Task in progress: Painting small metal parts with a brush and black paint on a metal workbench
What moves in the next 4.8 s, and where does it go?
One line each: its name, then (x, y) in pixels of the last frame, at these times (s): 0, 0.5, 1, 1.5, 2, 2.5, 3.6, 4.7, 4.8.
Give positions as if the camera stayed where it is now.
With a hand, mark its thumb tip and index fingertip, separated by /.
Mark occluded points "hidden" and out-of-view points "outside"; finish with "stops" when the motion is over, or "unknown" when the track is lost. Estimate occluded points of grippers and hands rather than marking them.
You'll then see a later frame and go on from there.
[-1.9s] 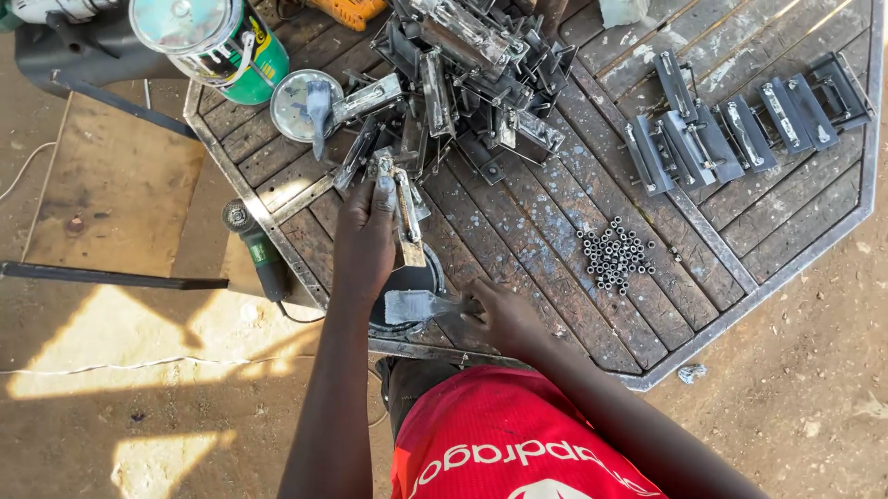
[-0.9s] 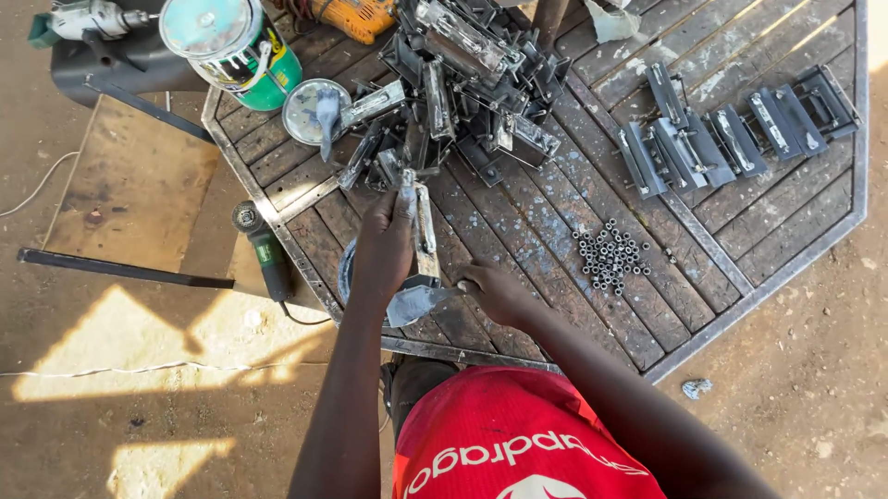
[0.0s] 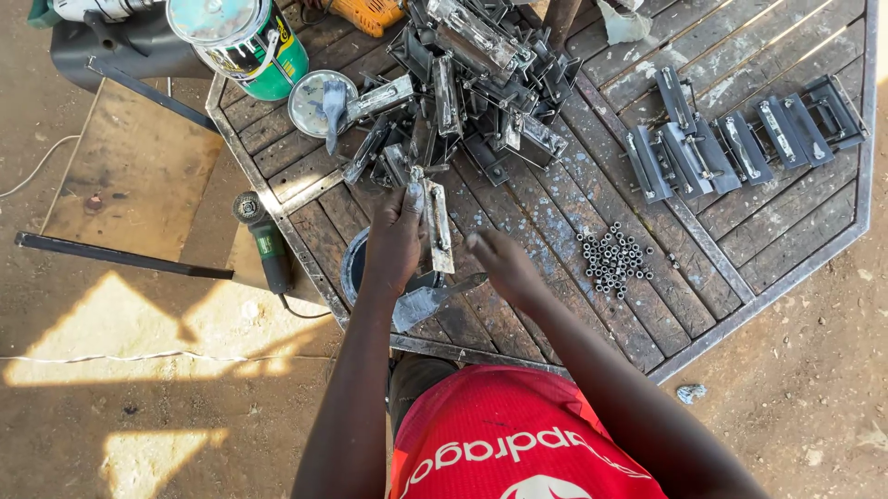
metal angle bracket with holes: (438, 229) (493, 190) (533, 208) (517, 166) (535, 208) (575, 219) (565, 201) (318, 260) (325, 261)
U-shaped metal handle with long bolts: (438, 218) (495, 188) (535, 215) (586, 214) (551, 247) (534, 279) stops
left hand: (411, 193)/(428, 193) (467, 159)/(478, 188) (548, 199)/(514, 190) (530, 185)/(507, 172) (533, 191)/(499, 184) (550, 194)/(536, 187) (508, 227)/(509, 240) (298, 305)/(305, 308) (302, 305)/(310, 309)
right hand: (469, 240)/(467, 242) (503, 222)/(503, 197) (537, 222)/(547, 209) (584, 220)/(592, 217) (555, 233)/(555, 224) (605, 230)/(594, 224) (563, 212)/(567, 206) (470, 278)/(469, 262) (468, 256)/(464, 250)

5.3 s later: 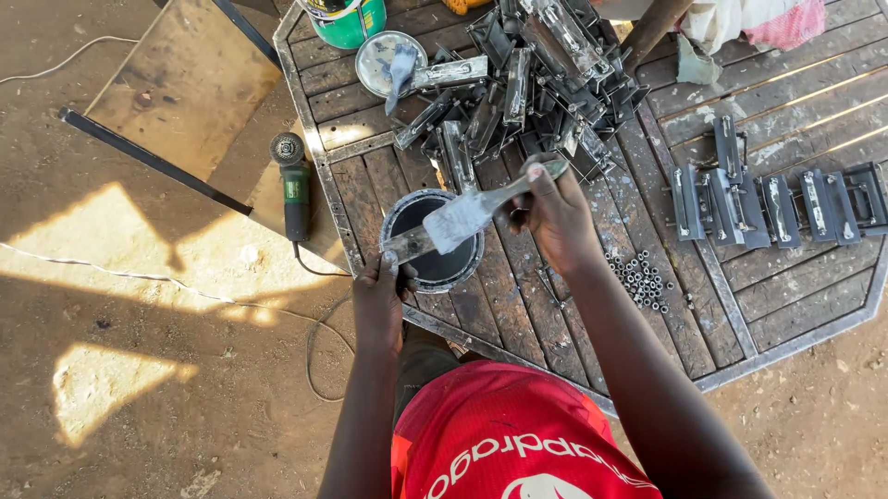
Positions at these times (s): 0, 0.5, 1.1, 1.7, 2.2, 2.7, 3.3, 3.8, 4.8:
paintbrush: (488, 204) (514, 183) (541, 172) (491, 191) (534, 182) (490, 187) (559, 180) (558, 172) (537, 198)
metal angle bracket with holes: (422, 240) (424, 231) (431, 230) (444, 228) (464, 235) (473, 232) (456, 227) (462, 232) (465, 241)
left hand: (389, 256)/(407, 260) (383, 254)/(401, 256) (379, 255)/(394, 252) (403, 247)/(422, 247) (428, 258)/(438, 269) (430, 257)/(435, 251) (409, 261)/(421, 251) (418, 261)/(429, 256) (431, 257)/(438, 248)
right hand: (537, 171)/(529, 170) (551, 160)/(545, 156) (589, 150)/(587, 149) (533, 163)/(526, 162) (537, 146)/(544, 143) (515, 142)/(513, 145) (592, 148)/(589, 150) (607, 146)/(602, 153) (567, 171)/(568, 177)

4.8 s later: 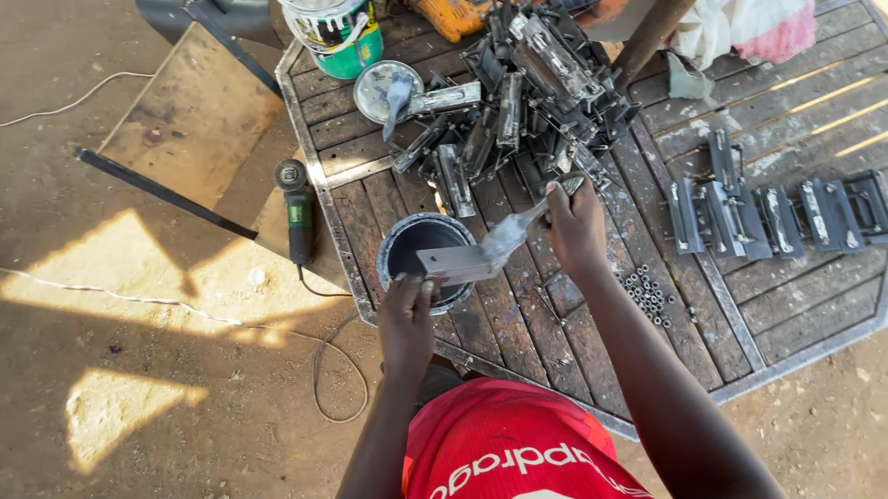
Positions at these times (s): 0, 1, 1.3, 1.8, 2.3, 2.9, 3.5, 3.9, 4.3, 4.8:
paintbrush: (527, 220) (493, 233) (566, 208) (519, 214) (573, 230) (577, 222) (594, 247) (542, 230) (545, 231) (523, 225)
metal angle bracket with holes: (458, 263) (455, 258) (447, 249) (446, 249) (445, 249) (451, 259) (449, 238) (470, 239) (455, 271) (425, 287)
left hand: (425, 280)/(432, 271) (422, 268)/(434, 261) (405, 270)/(416, 265) (410, 268)/(423, 261) (401, 276)/(409, 270) (408, 287)/(416, 277) (422, 264)/(425, 267) (448, 252)/(460, 260) (450, 273)/(443, 259) (387, 283)/(386, 287)
right hand: (557, 193)/(559, 198) (530, 211)/(524, 209) (603, 191)/(600, 188) (557, 193)/(553, 191) (621, 208)/(616, 209) (619, 200)/(618, 208) (517, 246)/(514, 245) (466, 260)/(472, 255) (463, 253)/(470, 254) (515, 215)/(495, 207)

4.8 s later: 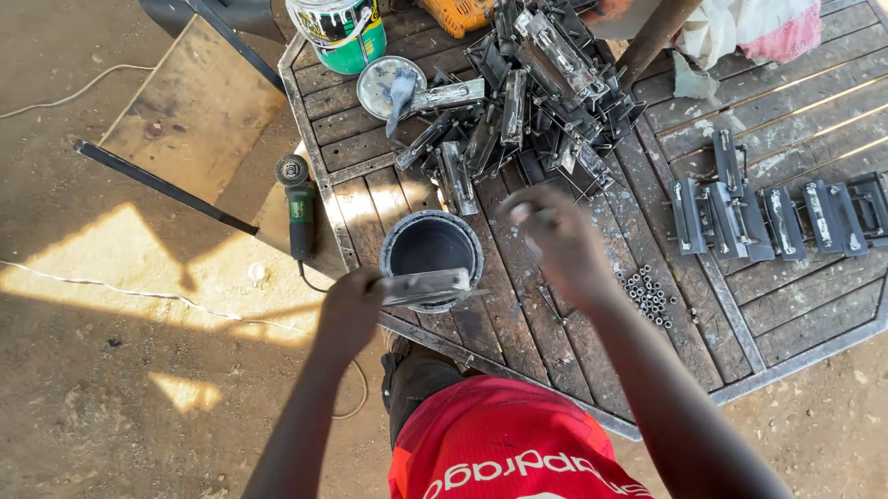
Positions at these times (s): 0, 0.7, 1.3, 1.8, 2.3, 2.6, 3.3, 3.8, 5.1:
paintbrush: (527, 226) (475, 242) (427, 250) (435, 255) (434, 249) (485, 216) (460, 226) (490, 204) (471, 233)
metal angle bracket with holes: (427, 287) (361, 270) (363, 277) (375, 270) (370, 265) (396, 254) (427, 240) (429, 260) (429, 255)
left hand: (389, 283)/(388, 286) (332, 310)/(341, 308) (335, 313)/(348, 315) (344, 303)/(353, 305) (344, 297)/(358, 296) (363, 283)/(368, 280) (400, 260)/(400, 263) (396, 269)/(397, 274) (390, 274)/(391, 282)
right hand: (519, 216)/(499, 207) (475, 250)/(476, 232) (422, 242)/(424, 225) (434, 259)/(434, 249) (433, 255)/(433, 248) (508, 186)/(504, 201) (474, 187)/(474, 199) (515, 167)/(516, 183) (492, 200)/(490, 212)

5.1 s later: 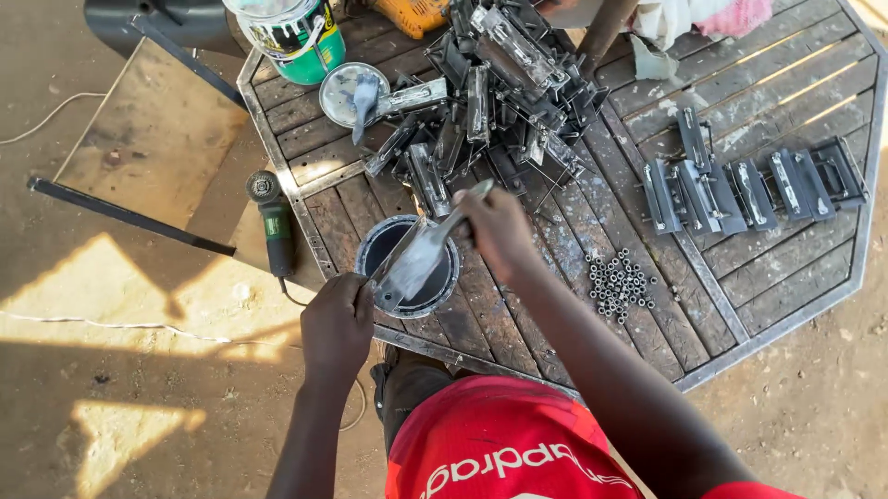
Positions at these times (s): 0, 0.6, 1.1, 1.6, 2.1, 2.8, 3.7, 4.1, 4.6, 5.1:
paintbrush: (441, 233) (427, 240) (458, 214) (466, 197) (427, 217) (477, 171) (406, 215) (429, 198) (446, 193) (420, 230)
metal angle bracket with holes: (401, 259) (399, 254) (390, 267) (387, 260) (394, 266) (382, 255) (393, 245) (389, 248) (398, 242) (410, 238)
left hand: (363, 283)/(365, 291) (366, 279)/(368, 286) (359, 287)/(359, 292) (336, 279)/(342, 277) (333, 270)/(349, 270) (319, 271)/(336, 272) (332, 253)/(348, 257) (319, 257)/(340, 259) (329, 243)/(346, 249) (355, 245)/(361, 258)
right hand: (459, 197)/(459, 210) (444, 206)/(441, 219) (487, 184)/(482, 201) (497, 175)/(494, 180) (455, 201)/(453, 190) (512, 162)/(506, 157) (435, 196)/(428, 195) (461, 182)/(458, 181) (469, 174)/(467, 175) (446, 196)/(441, 201)

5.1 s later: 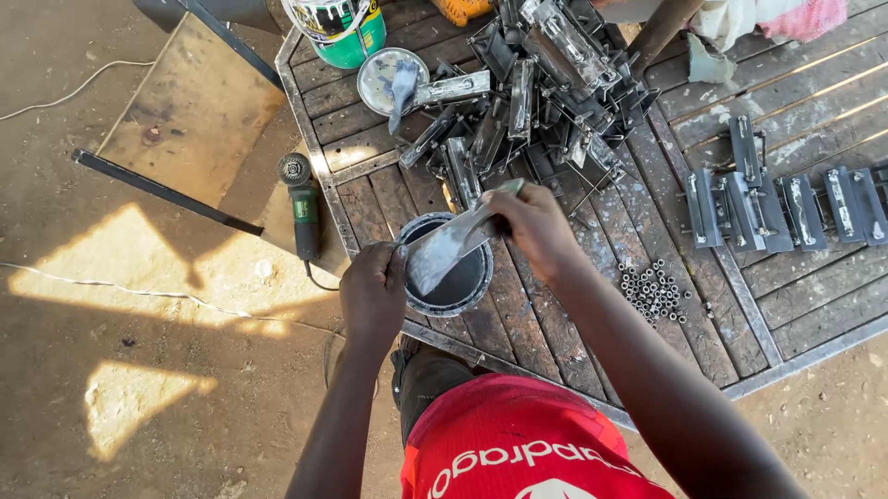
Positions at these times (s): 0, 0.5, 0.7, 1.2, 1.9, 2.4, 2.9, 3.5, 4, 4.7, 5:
paintbrush: (462, 233) (531, 189) (481, 220) (566, 173) (469, 238) (471, 229) (580, 149) (461, 236) (461, 239) stops
metal angle bracket with holes: (451, 241) (430, 250) (430, 254) (414, 250) (440, 215) (450, 216) (431, 228) (389, 241) (391, 247) (427, 259) (441, 278)
left hand: (396, 245)/(400, 257) (380, 251)/(384, 261) (386, 249)/(392, 263) (385, 296)/(377, 301) (406, 280)/(402, 283) (409, 278)/(409, 280) (404, 285)/(401, 284) (375, 302)/(370, 303) (378, 302)/(375, 306) (415, 283)/(421, 288) (430, 275)/(421, 283)
right hand: (492, 200)/(485, 205) (563, 167)/(561, 176) (510, 188)/(508, 194) (600, 170)/(597, 166) (508, 221)/(495, 211) (506, 209)/(489, 200) (625, 153)/(621, 140) (487, 270)/(468, 251) (487, 284)/(479, 252) (438, 282)/(444, 289) (453, 269)/(463, 270)

